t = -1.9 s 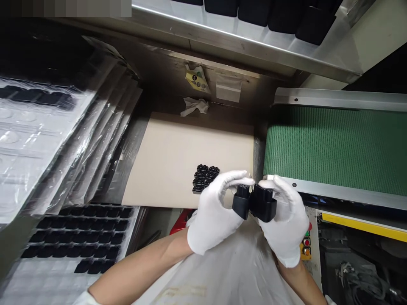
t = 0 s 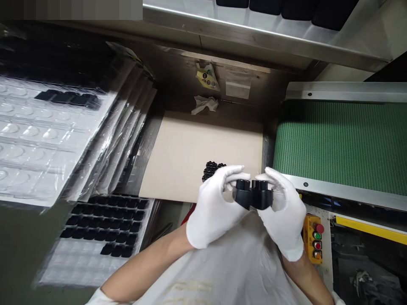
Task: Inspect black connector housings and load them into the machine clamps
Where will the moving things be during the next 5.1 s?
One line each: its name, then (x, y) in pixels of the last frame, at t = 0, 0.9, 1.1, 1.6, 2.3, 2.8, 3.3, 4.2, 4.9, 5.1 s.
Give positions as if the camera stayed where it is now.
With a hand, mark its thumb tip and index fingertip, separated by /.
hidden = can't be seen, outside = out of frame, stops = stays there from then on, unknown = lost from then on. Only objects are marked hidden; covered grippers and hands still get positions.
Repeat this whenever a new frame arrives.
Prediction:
black connector housing: (243, 194) (200, 183) (196, 179) (186, 176) (172, 166) (161, 156) (173, 151) (211, 186) (205, 183) (193, 166)
black connector housing: (261, 195) (239, 176) (234, 172) (226, 156) (222, 159) stops
white wiping cloth: (205, 104) (205, 104) (205, 104) (205, 104) (205, 104) (202, 102) (204, 116) (245, 172) (242, 169) (240, 167)
left hand: (245, 191)/(241, 169) (206, 184)/(207, 174) (201, 181)/(203, 169) (192, 175)/(195, 165) (168, 160)/(183, 155) (167, 151)/(172, 156) (173, 155)/(174, 140) (203, 192)/(216, 177) (209, 189)/(206, 173) (206, 171)/(201, 162)
right hand: (259, 190)/(265, 170) (236, 177)/(240, 166) (229, 175)/(234, 161) (224, 156)/(228, 151) (224, 131)/(228, 127) (203, 103)/(207, 101) (213, 108)/(218, 113) (258, 178)/(272, 173) (250, 163)/(262, 164) (249, 159)/(259, 162)

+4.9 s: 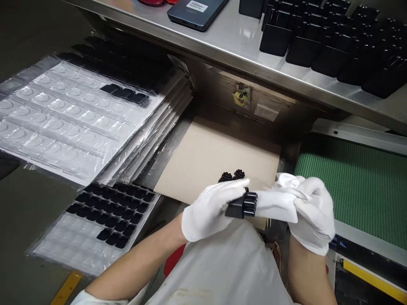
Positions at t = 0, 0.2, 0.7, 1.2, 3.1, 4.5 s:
black connector housing: (241, 204) (233, 186) (227, 186) (228, 186) hidden (235, 185)
white wiping cloth: (279, 200) (271, 195) (265, 193) (259, 188) (250, 169) (260, 189)
left hand: (242, 211)/(245, 196) (247, 195)/(240, 184) (229, 180)/(241, 188) (227, 181)/(241, 189) unknown
right hand: (295, 201)/(301, 202) (288, 194)/(293, 197) (281, 191)/(285, 196) (271, 187)/(277, 191) (246, 176)/(243, 174) (275, 188)/(277, 190)

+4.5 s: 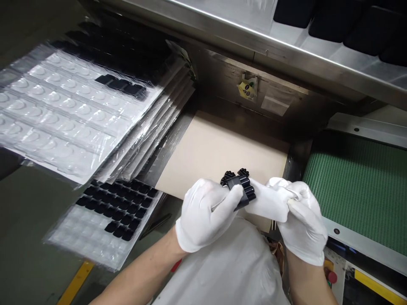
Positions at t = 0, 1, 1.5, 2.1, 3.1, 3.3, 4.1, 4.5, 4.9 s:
black connector housing: (240, 191) (220, 195) (202, 197) (197, 199) (212, 196) (210, 191) (209, 180) (226, 189) (240, 202)
white wiping cloth: (270, 199) (263, 190) (264, 186) (252, 177) (239, 169) (247, 160) (223, 111) stops
left hand: (232, 190)/(237, 205) (214, 196)/(221, 200) (206, 192)/(194, 189) (196, 195)/(190, 195) (209, 194)/(212, 194) (209, 194)/(207, 186) (213, 186)/(206, 174) (230, 200)/(225, 184) (244, 215)/(240, 198)
right hand: (290, 201)/(292, 202) (286, 195)/(286, 193) (274, 196)/(275, 193) (220, 206)/(213, 207) (219, 166)/(220, 170) (233, 152)/(235, 152) (254, 140)/(256, 131) (240, 194)/(238, 177) (246, 211)/(245, 194)

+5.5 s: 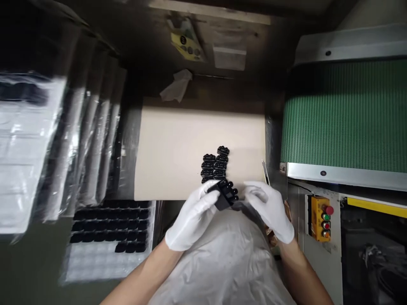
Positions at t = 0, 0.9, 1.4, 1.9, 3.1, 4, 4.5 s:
black connector housing: (223, 194) (235, 204) (211, 235) (214, 228) (214, 227) (213, 225) (177, 192)
utility knife: (265, 172) (246, 232) (231, 278) (224, 267) (225, 265) (234, 259) (254, 173)
left hand: (223, 189)/(229, 190) (237, 211)/(233, 201) (216, 239)/(205, 231) (217, 230)/(207, 227) (216, 228)/(209, 227) (216, 231)/(209, 223) (182, 197)/(181, 184)

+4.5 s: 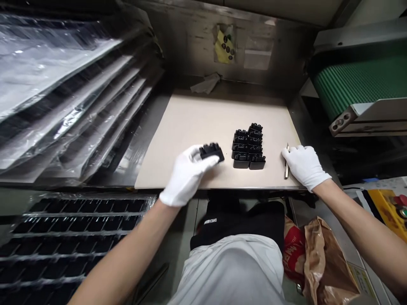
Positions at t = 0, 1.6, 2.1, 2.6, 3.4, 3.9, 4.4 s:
black connector housing: (212, 153) hidden hidden hidden hidden hidden (241, 126)
black connector housing: hidden hidden outside outside outside outside (258, 191)
left hand: (221, 157)/(215, 147) outside outside outside outside outside (276, 197)/(260, 190)
right hand: (289, 155)/(286, 154) outside outside outside outside unknown

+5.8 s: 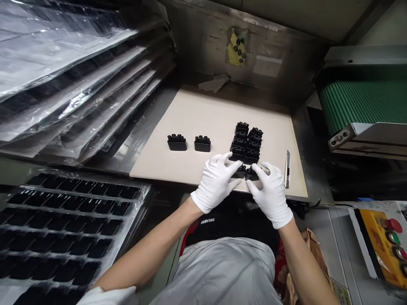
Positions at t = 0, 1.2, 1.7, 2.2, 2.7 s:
black connector housing: (237, 170) (399, 300) outside hidden outside
black connector housing: (252, 174) outside outside hidden hidden
left hand: (238, 177)/(240, 162) (383, 262)/outside outside unknown
right hand: (251, 178)/(252, 164) outside/(389, 304) outside unknown

